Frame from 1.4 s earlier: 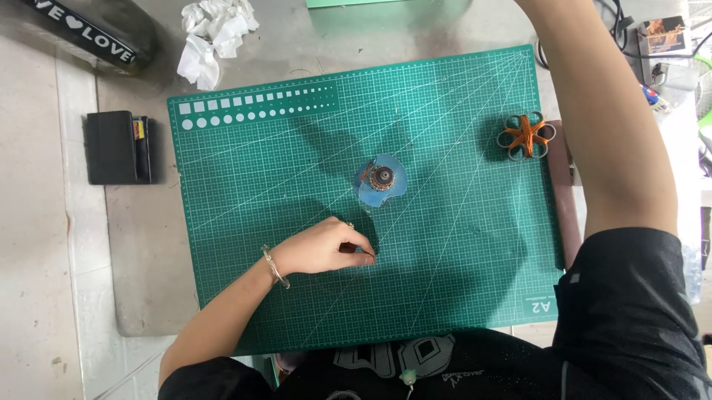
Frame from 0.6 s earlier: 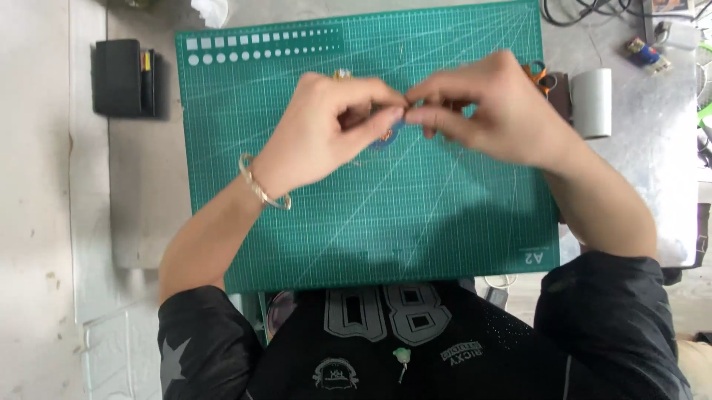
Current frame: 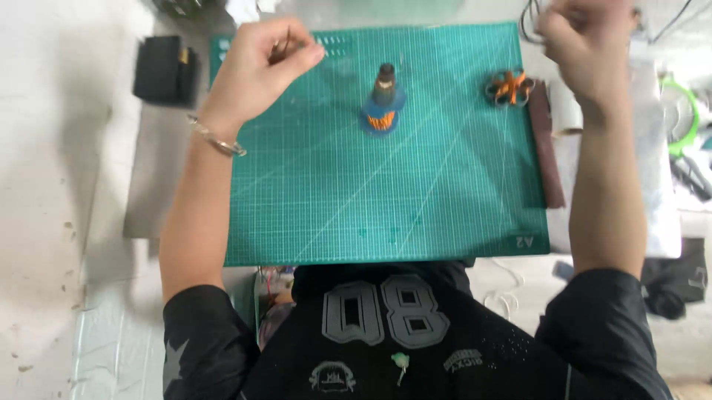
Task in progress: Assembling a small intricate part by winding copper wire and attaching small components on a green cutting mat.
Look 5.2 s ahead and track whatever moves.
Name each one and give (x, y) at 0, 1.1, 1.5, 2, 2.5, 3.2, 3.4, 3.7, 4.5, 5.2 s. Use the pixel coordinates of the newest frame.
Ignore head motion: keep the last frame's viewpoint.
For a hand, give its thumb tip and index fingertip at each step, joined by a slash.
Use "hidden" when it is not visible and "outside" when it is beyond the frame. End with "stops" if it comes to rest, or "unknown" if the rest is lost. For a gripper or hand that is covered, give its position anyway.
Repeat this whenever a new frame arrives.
thin copper wire strands: hidden (374, 50) (352, 59) (344, 77) (346, 76) (353, 78) (353, 84) (365, 95) (388, 84) (385, 94)
left hand: (324, 47)/(309, 64) (334, 59)/(324, 82) (316, 61)/(312, 84) (307, 85)/(309, 93) (321, 106)/(325, 113) (324, 117)/(332, 115) (336, 132)/(351, 134) (358, 143)/(373, 150) (349, 114)/(366, 123) (352, 138)/(370, 143)
right hand: (548, 17)/(562, 28) (420, 33)/(417, 40) (419, 53)/(423, 65) (437, 68)/(432, 78) (435, 90)/(429, 96) (439, 95)/(427, 98) (431, 114)/(417, 110) (416, 130)/(401, 122) (420, 107)/(405, 98) (419, 135)/(403, 123)

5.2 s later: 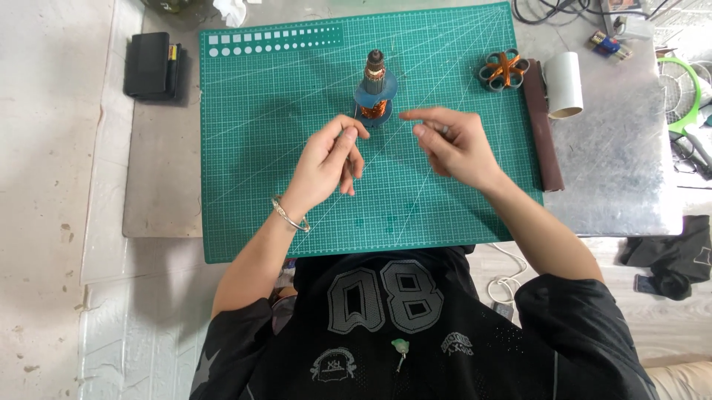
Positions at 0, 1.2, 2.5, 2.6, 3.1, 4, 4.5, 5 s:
blue spool of copper wire with dark rod in its core: (374, 94) (374, 94) (374, 94) (374, 94) (374, 94) (374, 94) (374, 94) (375, 65)
thin copper wire strands: (385, 89) (379, 136) (394, 146) (395, 148) (387, 187) (395, 184) (403, 210) (405, 185)
left hand: (352, 131)/(370, 137) (387, 188)/(382, 175) (368, 180)/(372, 165) (372, 176)/(373, 164) (378, 176)/(385, 169) (368, 237)/(375, 236) (368, 145)/(338, 102) (387, 89)/(369, 64)
right hand: (418, 130)/(403, 118) (382, 162)/(373, 166) (399, 155)/(404, 177) (400, 158)/(403, 182) (387, 195)/(391, 224) (393, 205)/(394, 237) (399, 217)/(399, 245) (400, 191)/(402, 217)

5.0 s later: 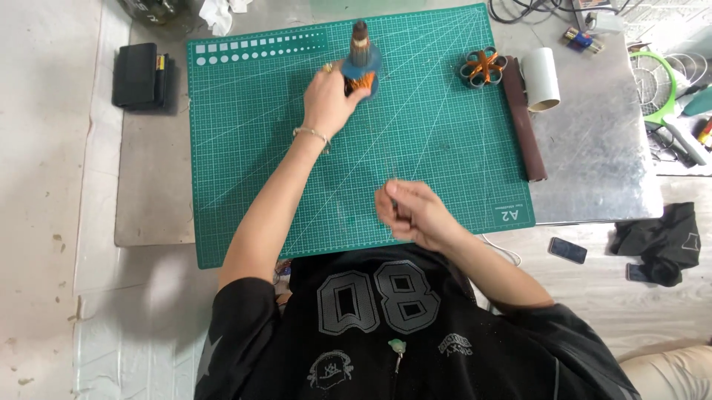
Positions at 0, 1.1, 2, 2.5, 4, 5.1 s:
blue spool of copper wire with dark rod in its core: (359, 68) (357, 53) stops
thin copper wire strands: (393, 181) (378, 164) (396, 191) (397, 202) (390, 164) (385, 173)
left hand: (372, 91)/(354, 68) (380, 138)/(390, 141) (387, 151)/(399, 155) (382, 186)/(390, 182) (336, 54)/(335, 29) (395, 214)/(402, 214)
right hand: (388, 187)/(391, 212) (377, 175)/(379, 200) (400, 228)/(399, 256) (399, 230)/(395, 256) (398, 232)/(397, 255) (405, 234)/(387, 236)

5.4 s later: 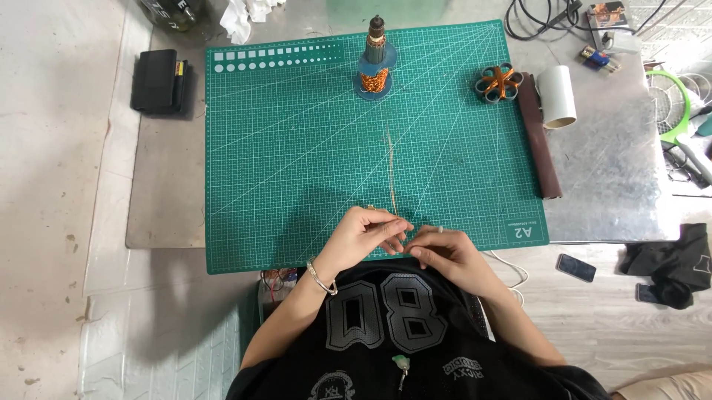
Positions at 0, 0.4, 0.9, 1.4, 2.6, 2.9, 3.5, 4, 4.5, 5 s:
thin copper wire strands: (393, 187) (391, 186) (400, 185) (411, 219) (399, 207) (401, 203) (388, 189) (394, 194) stops
left hand: (404, 226)/(412, 225) (403, 229)/(410, 227) (404, 234)/(411, 226) (409, 217)/(414, 213) (394, 204)/(398, 197) (394, 202)/(399, 198) (382, 194)/(386, 189) (388, 198)/(394, 191) (391, 198)/(396, 191) (394, 189)/(397, 182)
right hand: (412, 252)/(402, 252) (413, 256)/(403, 256) (408, 252)/(404, 252) (409, 236)/(408, 236) (400, 237)/(400, 242) (406, 239)/(409, 249) (428, 220)/(420, 225) (415, 210)/(407, 206) (404, 217)/(398, 215) (406, 207)/(394, 214)

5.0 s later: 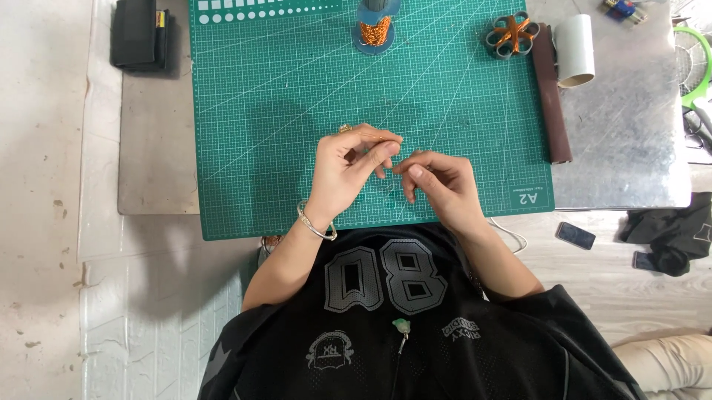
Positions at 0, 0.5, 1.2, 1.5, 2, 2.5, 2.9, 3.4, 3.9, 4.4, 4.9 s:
thin copper wire strands: (397, 156) (399, 159) (401, 158) (402, 157) (410, 142) (409, 147) (408, 161) (405, 151) (399, 165) (402, 177) (392, 175)
left hand: (396, 146)/(400, 138) (398, 147)/(404, 139) (399, 151)/(403, 143) (401, 153)/(405, 144) (395, 190)/(394, 178) (392, 184)/(394, 180) (389, 182)/(389, 185) (384, 192)/(397, 173) (396, 192)/(402, 194) (386, 185)/(397, 182) (384, 172)/(392, 167)
right hand: (409, 166)/(396, 174) (398, 176)/(393, 185) (399, 174)/(394, 183) (398, 173)/(396, 181) (407, 163)/(404, 173) (406, 163)/(402, 172) (418, 163)/(410, 176) (405, 172)/(402, 184) (399, 174)/(395, 185) (405, 178)/(403, 190) (391, 190)/(389, 198)

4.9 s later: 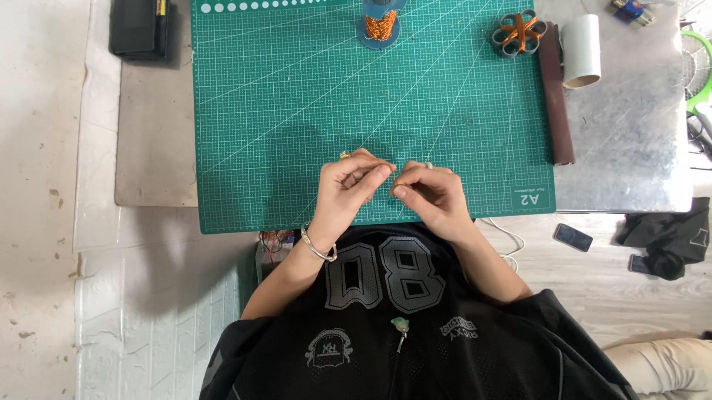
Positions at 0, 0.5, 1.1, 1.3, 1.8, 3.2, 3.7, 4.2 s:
thin copper wire strands: (395, 172) (378, 157) (360, 132) (365, 148) (358, 142) (396, 125) stops
left hand: (387, 169)/(394, 164) (344, 144)/(359, 135) (281, 90)/(291, 107) (274, 69)/(284, 89) (267, 44)/(278, 52) unknown
right hand: (393, 187)/(391, 196) (397, 186)/(395, 194) (425, 187)/(425, 197) (439, 186)/(439, 197) (456, 185)/(461, 197) (404, 197)/(400, 209) (407, 205)/(404, 219) (411, 212)/(409, 222)

